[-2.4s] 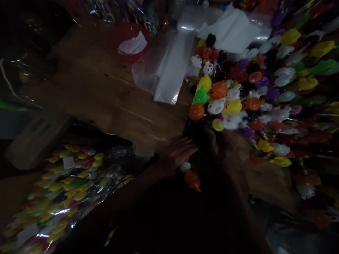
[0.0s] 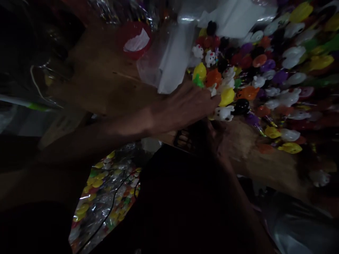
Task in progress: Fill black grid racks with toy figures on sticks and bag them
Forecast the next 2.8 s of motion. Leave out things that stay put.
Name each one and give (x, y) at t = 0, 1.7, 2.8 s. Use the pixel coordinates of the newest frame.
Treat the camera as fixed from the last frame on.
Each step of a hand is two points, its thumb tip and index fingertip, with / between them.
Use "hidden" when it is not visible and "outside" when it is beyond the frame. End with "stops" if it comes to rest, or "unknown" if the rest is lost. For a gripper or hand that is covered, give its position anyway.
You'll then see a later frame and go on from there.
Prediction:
left hand: (200, 101)/(208, 105) (217, 113)/(232, 101) (209, 147)/(221, 141)
right hand: (205, 117)/(200, 120) (196, 122)/(195, 120) outside

